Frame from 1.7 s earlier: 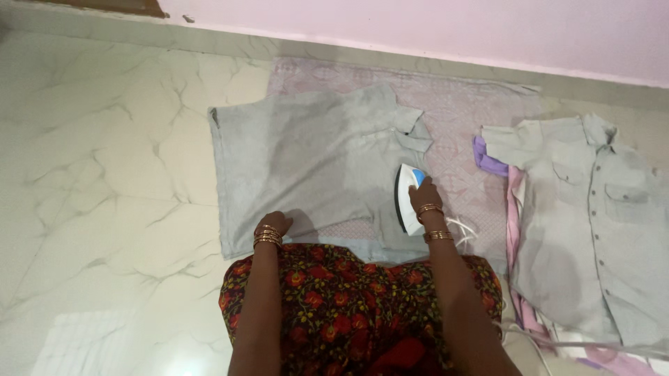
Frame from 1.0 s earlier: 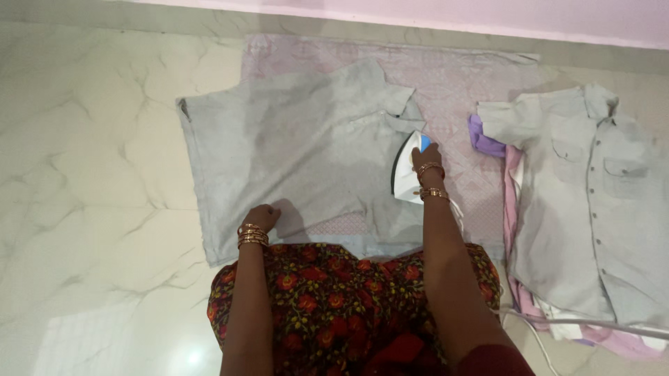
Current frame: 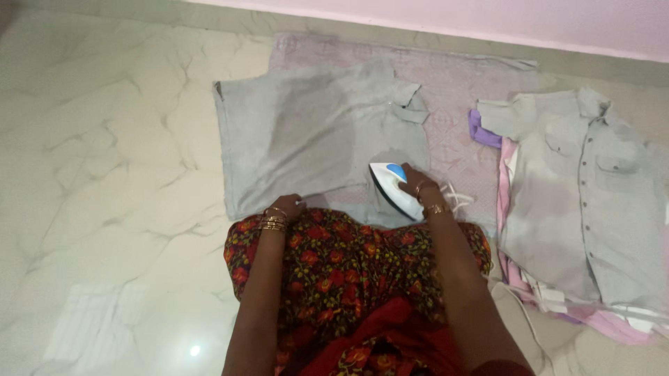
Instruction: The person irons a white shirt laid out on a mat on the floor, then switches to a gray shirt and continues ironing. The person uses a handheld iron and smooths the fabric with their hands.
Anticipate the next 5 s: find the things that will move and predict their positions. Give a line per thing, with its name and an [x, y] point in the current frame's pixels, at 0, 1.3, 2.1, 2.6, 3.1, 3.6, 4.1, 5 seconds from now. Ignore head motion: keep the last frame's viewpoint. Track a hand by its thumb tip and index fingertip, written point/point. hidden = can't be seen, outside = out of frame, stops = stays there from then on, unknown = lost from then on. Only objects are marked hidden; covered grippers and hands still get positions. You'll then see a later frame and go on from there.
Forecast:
white and blue electric iron: [396, 188] [392, 202] [378, 165] [360, 140] [309, 140] [292, 159] [310, 135] [330, 160]
left hand: [305, 203]/[300, 200] [317, 216]/[310, 215] [317, 203]/[311, 199] [228, 168]/[211, 171] [238, 158]/[230, 166] [220, 156]/[217, 153] [217, 159]/[220, 155] [234, 193]/[215, 195]
right hand: [401, 183]/[404, 168] [400, 196]/[388, 191] [387, 164]/[386, 147] [367, 134]/[361, 122] [314, 135]/[303, 129] [297, 152]/[286, 148] [315, 131]/[306, 121] [335, 155]/[325, 147]

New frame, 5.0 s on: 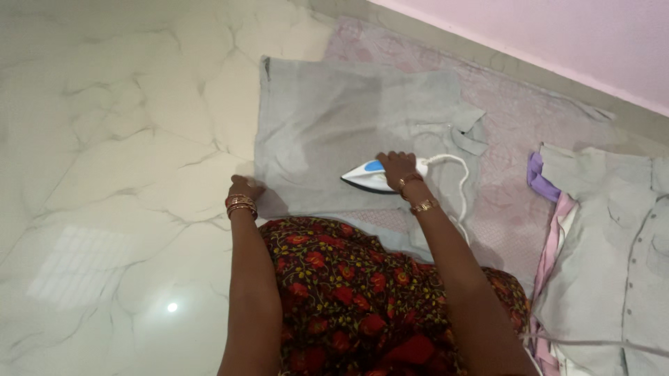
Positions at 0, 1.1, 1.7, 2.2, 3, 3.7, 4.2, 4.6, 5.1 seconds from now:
white and blue electric iron: [379, 175] [350, 188] [301, 195] [353, 189] [466, 180] [498, 199] [463, 201] [451, 211] [458, 230]
left hand: [265, 185]/[243, 181] [253, 186]/[244, 187] [255, 187]/[245, 190] [259, 204]/[244, 200] [257, 210]/[240, 204] [250, 201]/[237, 203] [281, 194]/[277, 191] [352, 236]/[344, 227] [351, 235]/[344, 227]
right hand: [387, 171]/[377, 159] [354, 182]/[346, 176] [300, 193]/[291, 186] [357, 180]/[349, 173] [476, 171]/[480, 158] [513, 192]/[519, 182] [479, 200]/[477, 187] [467, 207]/[458, 193] [470, 230]/[468, 215]

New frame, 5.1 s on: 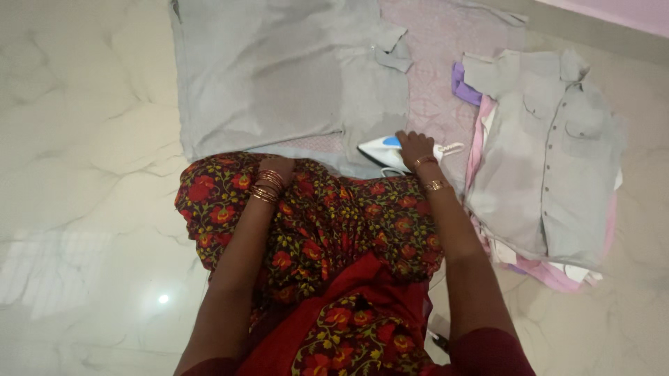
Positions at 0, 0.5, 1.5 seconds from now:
white and blue electric iron: [392, 151] [384, 155] [485, 130]
right hand: [402, 149]/[398, 135] [397, 148]/[384, 140] [494, 138]/[510, 144]

